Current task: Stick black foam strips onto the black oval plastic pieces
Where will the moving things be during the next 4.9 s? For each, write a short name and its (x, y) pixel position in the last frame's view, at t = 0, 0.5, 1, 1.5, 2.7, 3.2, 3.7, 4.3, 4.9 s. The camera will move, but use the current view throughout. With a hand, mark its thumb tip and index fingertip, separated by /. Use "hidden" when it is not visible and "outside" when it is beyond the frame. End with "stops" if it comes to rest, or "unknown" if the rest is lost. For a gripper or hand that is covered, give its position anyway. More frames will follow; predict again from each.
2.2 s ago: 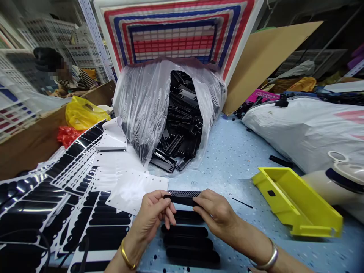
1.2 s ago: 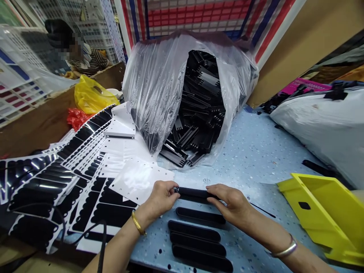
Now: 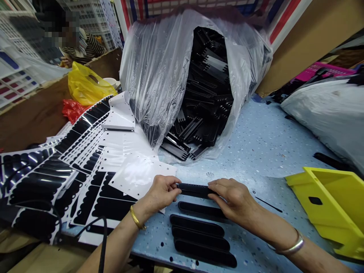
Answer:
black oval plastic piece: (196, 192) (195, 192) (196, 192) (196, 193) (211, 197) (205, 208) (199, 205) (205, 201) (205, 209)
black oval plastic piece: (197, 226) (197, 226) (197, 226) (197, 226) (197, 226) (197, 226) (197, 223) (201, 217) (203, 228)
black oval plastic piece: (201, 239) (201, 239) (201, 239) (201, 239) (201, 239) (201, 239) (199, 234) (201, 227) (203, 240)
black oval plastic piece: (205, 253) (205, 253) (205, 253) (205, 253) (205, 253) (205, 253) (207, 252) (205, 240) (212, 260)
left hand: (181, 191)/(185, 186) (182, 184)/(184, 188) (183, 184)/(182, 189) (185, 184)/(182, 188) (203, 205)/(211, 195) (182, 252)/(184, 205) unknown
right hand: (212, 192)/(209, 195) (212, 191)/(209, 195) (209, 192)/(206, 194) (212, 193)/(204, 193) (214, 185)/(221, 199) (222, 214)/(217, 206) (222, 210)/(215, 204) (230, 252)/(223, 207) outside/(233, 224)

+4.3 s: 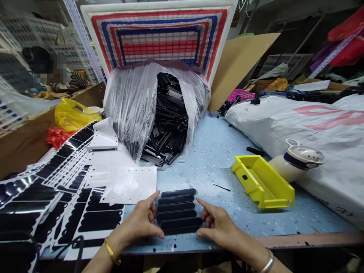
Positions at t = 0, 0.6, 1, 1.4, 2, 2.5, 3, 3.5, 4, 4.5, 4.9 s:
black oval plastic piece: (176, 208) (177, 214) (177, 215) (177, 215) hidden hidden hidden hidden hidden hidden hidden
black oval plastic piece: (177, 215) (177, 223) (178, 223) (178, 224) hidden hidden hidden hidden hidden hidden hidden
black oval plastic piece: (180, 225) (184, 235) (180, 233) (180, 233) hidden hidden hidden hidden hidden hidden hidden
black oval plastic piece: hidden hidden hidden hidden (180, 193) (175, 167) (175, 167) (175, 167) (175, 166) (175, 177) (174, 177)
left hand: (164, 240)/(159, 191) (164, 238)/(168, 200) (156, 242)/(160, 195) (166, 231)/(169, 203) (160, 189)/(163, 214) (165, 182)/(156, 201) (154, 185)/(162, 189) (160, 179)/(161, 186) (161, 174)/(165, 169) (161, 175)/(160, 180) (161, 207)/(167, 202)
right hand: (199, 229)/(192, 197) (206, 258)/(195, 203) (200, 237)/(193, 198) (200, 232)/(192, 199) (196, 198)/(196, 205) (191, 183)/(196, 184) (194, 183)/(185, 180) (191, 179)/(188, 185) (188, 168)/(184, 164) (187, 171)/(192, 179) (198, 206)/(193, 198)

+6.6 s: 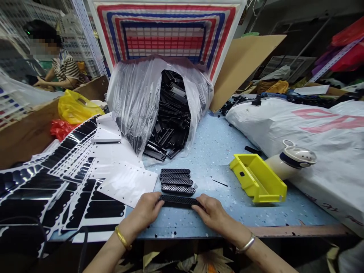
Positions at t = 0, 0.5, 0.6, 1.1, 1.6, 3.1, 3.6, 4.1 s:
black oval plastic piece: (175, 171) (175, 171) (175, 171) (180, 180) (176, 178) stops
black oval plastic piece: (175, 177) (175, 177) (175, 177) (181, 186) (176, 183) stops
black oval plastic piece: (177, 182) (177, 182) (177, 182) (182, 192) hidden (177, 189) stops
black oval plastic piece: (178, 190) (178, 190) (178, 190) (182, 198) hidden (178, 195) (178, 195) hidden
white backing sheet: (127, 186) (127, 186) (127, 186) (127, 186) (92, 180) hidden hidden hidden
white backing sheet: (107, 130) (107, 130) (107, 130) (107, 130) (107, 130) (107, 130) (107, 128) (99, 171)
black foam strip: (106, 141) (106, 141) (106, 141) (106, 141) (106, 141) (106, 141) (108, 139) (120, 190)
left hand: (161, 201)/(163, 202) (161, 177)/(162, 166) (165, 171)/(165, 162) (165, 183)/(167, 172) (87, 181)/(97, 183) (142, 207)/(145, 200) (101, 141)/(103, 135) (114, 192)/(114, 202)
right hand: (194, 204)/(196, 209) (199, 170)/(194, 172) (195, 164)/(188, 167) (192, 173)/(188, 175) (158, 193)/(157, 194) unknown

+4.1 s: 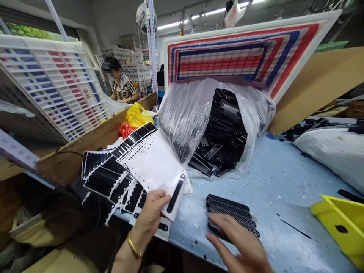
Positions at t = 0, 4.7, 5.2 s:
black foam strip: (176, 194) (158, 182) (192, 221)
left hand: (174, 193)/(171, 203) (156, 192)/(158, 195) (225, 270)/outside

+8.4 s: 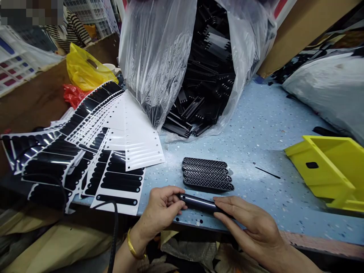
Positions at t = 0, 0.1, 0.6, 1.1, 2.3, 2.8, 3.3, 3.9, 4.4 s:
left hand: (186, 203)/(188, 193) (186, 203)/(188, 194) (185, 202)/(187, 194) (186, 201)/(187, 194) (187, 192)/(186, 193) (191, 193)/(187, 196) stops
right hand: (221, 209)/(208, 202) (221, 209)/(208, 203) (221, 210)/(209, 205) (221, 210)/(211, 206) (220, 210)/(211, 208) (221, 211)/(212, 205) (221, 211)/(212, 204) (224, 213)/(214, 204) (227, 216)/(215, 207)

